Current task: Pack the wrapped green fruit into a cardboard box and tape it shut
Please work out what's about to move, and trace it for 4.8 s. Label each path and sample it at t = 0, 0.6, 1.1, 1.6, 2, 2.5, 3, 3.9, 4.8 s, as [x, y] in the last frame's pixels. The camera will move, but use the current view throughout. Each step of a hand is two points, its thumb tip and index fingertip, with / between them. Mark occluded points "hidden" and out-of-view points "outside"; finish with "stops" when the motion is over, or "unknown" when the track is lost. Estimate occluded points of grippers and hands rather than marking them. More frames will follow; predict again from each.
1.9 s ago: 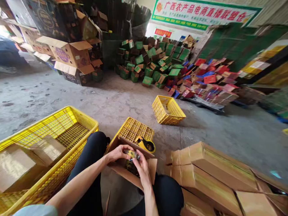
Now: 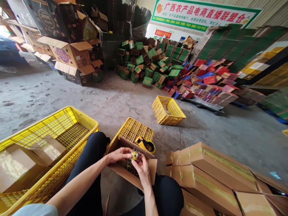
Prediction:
left hand: [132, 156]/[135, 154] [132, 159]/[132, 152] [132, 162]/[134, 150] [130, 149]/[131, 150] [131, 155]/[131, 150] [131, 155]/[134, 148] [131, 156]/[131, 149] [131, 159]/[132, 152] [129, 150]/[129, 148]
right hand: [133, 159]/[135, 152] [135, 158]/[140, 148] [135, 158]/[135, 154] [139, 158]/[139, 153] [140, 156]/[143, 148] [136, 159]/[138, 154] [138, 161]/[141, 149] [135, 159]/[136, 152] [128, 167]/[128, 172]

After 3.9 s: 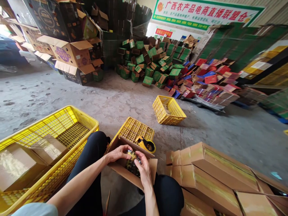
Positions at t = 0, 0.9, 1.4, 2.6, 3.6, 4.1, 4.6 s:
plastic-wrapped green fruit: hidden hidden [134, 161] [135, 153] stops
left hand: [131, 158]/[132, 152] [129, 150]/[129, 147] [129, 151]/[130, 147] [130, 148]/[134, 144] [131, 156]/[133, 144] stops
right hand: [135, 159]/[136, 152] [128, 166]/[128, 172] [142, 155]/[139, 162] [139, 157]/[139, 151] [141, 155]/[140, 150] [137, 156]/[139, 149] [134, 159]/[135, 152]

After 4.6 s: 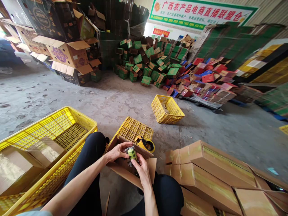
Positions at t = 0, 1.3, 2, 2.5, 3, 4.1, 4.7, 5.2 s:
left hand: [129, 158]/[133, 144] [129, 146]/[132, 149] [129, 152]/[131, 142] [129, 153]/[131, 142] [129, 155]/[132, 142] [129, 153]/[130, 145] [130, 154]/[133, 145] [132, 152]/[134, 153]
right hand: [132, 159]/[134, 152] [132, 160]/[134, 153] [137, 157]/[138, 151] [136, 156]/[135, 150] [136, 157]/[138, 150] [139, 160]/[143, 147] [138, 156]/[138, 149] [135, 162]/[137, 156]

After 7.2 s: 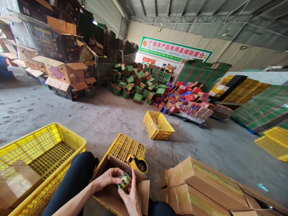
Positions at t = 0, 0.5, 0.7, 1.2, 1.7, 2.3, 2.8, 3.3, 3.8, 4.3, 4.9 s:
plastic-wrapped green fruit: [125, 181] [127, 177] [126, 177] [125, 176] [123, 176] [124, 174] [125, 177] [125, 179] [123, 178] stops
left hand: [122, 181]/[125, 176] [121, 179]/[125, 170] [122, 177]/[124, 177] [120, 168]/[121, 174] [119, 183]/[125, 167] [121, 171]/[120, 174] [121, 171]/[121, 176] [121, 177]/[124, 165] [121, 173]/[120, 172] [120, 166]/[118, 173] [118, 163]/[123, 172]
right hand: [121, 188]/[131, 169] [128, 180]/[131, 173] [129, 179]/[131, 172] [127, 181]/[130, 171] [130, 178]/[129, 174] [130, 177]/[127, 185] [131, 176]/[127, 179] [132, 177]/[129, 180] [133, 176]/[132, 171] [125, 183]/[125, 172] [129, 177]/[126, 177]

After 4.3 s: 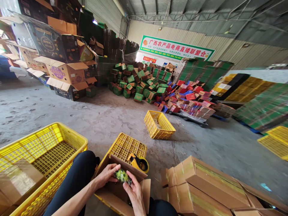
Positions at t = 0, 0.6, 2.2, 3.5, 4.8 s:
left hand: [121, 165]/[120, 172] [119, 162]/[124, 171] [122, 172]/[126, 174] [122, 169]/[122, 175] [122, 173]/[119, 175]
right hand: [126, 182]/[126, 171] [130, 176]/[128, 176] [134, 174]/[131, 176] [134, 175]/[131, 173] unknown

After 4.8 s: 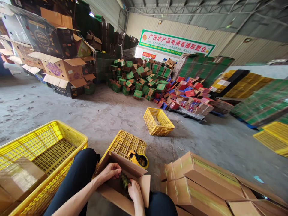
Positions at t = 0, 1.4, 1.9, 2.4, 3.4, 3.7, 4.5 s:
plastic-wrapped green fruit: hidden [126, 168] [125, 171] [128, 173] [128, 174] [126, 176] [125, 174]
left hand: [122, 169]/[120, 171] [123, 171]/[123, 165] [123, 176]/[125, 166] [123, 168]/[125, 163] [124, 175]/[125, 171] [121, 163]/[125, 169] [123, 171]/[124, 169]

